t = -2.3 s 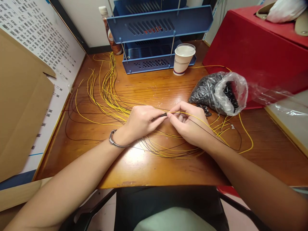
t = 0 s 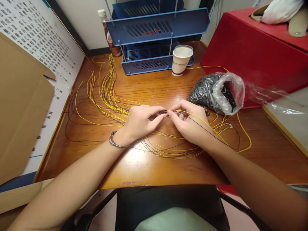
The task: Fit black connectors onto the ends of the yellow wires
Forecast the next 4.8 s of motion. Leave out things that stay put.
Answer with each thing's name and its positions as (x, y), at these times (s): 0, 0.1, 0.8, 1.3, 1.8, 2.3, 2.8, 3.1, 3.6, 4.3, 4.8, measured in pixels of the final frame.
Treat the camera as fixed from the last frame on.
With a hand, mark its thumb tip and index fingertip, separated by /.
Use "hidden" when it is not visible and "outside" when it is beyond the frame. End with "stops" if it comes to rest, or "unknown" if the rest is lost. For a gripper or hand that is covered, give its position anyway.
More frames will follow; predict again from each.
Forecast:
yellow and black wire pair: (223, 141) (223, 141) (223, 140) (222, 141) (222, 141) (221, 140) (219, 142) (220, 148) stops
left hand: (166, 115)/(165, 112) (166, 115)/(165, 111) (163, 114)/(166, 110) (165, 117)/(167, 108) (166, 117)/(166, 110) (164, 111)/(167, 112) (165, 109)/(165, 114) (165, 113)/(165, 114) (164, 110)/(164, 107) (163, 111)/(163, 111) (163, 112)/(163, 112)
right hand: (170, 113)/(170, 115) (169, 112)/(170, 115) (169, 112)/(170, 115) (169, 112)/(169, 106) (163, 115)/(167, 109) (166, 114)/(163, 112) (169, 111)/(165, 107) (170, 110)/(165, 108) (168, 111)/(166, 107) (169, 112)/(165, 109) (169, 113)/(165, 110)

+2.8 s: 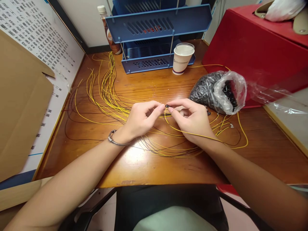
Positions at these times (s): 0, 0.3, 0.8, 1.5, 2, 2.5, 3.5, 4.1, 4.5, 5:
yellow and black wire pair: (220, 142) (221, 148) stops
left hand: (166, 108)/(165, 113) (165, 112)/(165, 113) (165, 109)/(164, 106) (164, 110)/(163, 110) (163, 111)/(164, 111) (164, 110)/(163, 110) (164, 111)/(164, 112) stops

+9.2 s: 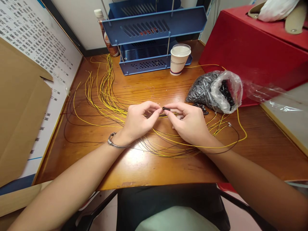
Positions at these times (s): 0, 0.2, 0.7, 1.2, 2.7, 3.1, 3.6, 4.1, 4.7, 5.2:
right hand: (166, 112)/(162, 109) (166, 112)/(162, 110) (166, 113)/(161, 111) (168, 110)/(165, 108) (167, 109)/(170, 110) (166, 110)/(166, 108) (166, 109)/(166, 111) (164, 113)/(163, 115) (168, 108)/(167, 110) (168, 109)/(166, 110)

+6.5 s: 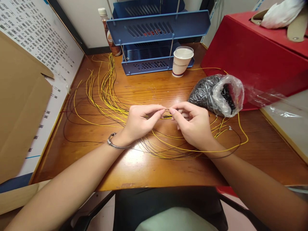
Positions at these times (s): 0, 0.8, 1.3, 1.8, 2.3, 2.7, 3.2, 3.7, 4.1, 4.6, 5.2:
small black connector: (172, 110) (171, 110) (170, 111) (169, 112) (171, 111) (172, 107) (168, 108) (166, 109) stops
left hand: (165, 112)/(168, 112) (165, 112)/(167, 113) (164, 113)/(166, 113) (165, 113)/(166, 115) (165, 113)/(167, 114) (164, 113)/(165, 114) (163, 112)/(163, 114) (162, 112)/(162, 115) (162, 113)/(161, 116) (162, 113)/(161, 116) (162, 114)/(159, 119)
right hand: (170, 111)/(169, 113) (168, 110)/(168, 113) (166, 112)/(167, 114) (166, 113)/(168, 115) (169, 110)/(169, 113) (175, 104)/(171, 105) (169, 107)/(171, 109) (168, 110)/(165, 108) stops

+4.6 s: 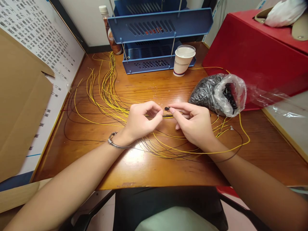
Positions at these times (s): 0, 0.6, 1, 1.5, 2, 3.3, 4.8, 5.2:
left hand: (163, 112)/(162, 116) (163, 113)/(160, 118) (164, 112)/(162, 116) (165, 111)/(164, 115) (165, 109)/(164, 110) stops

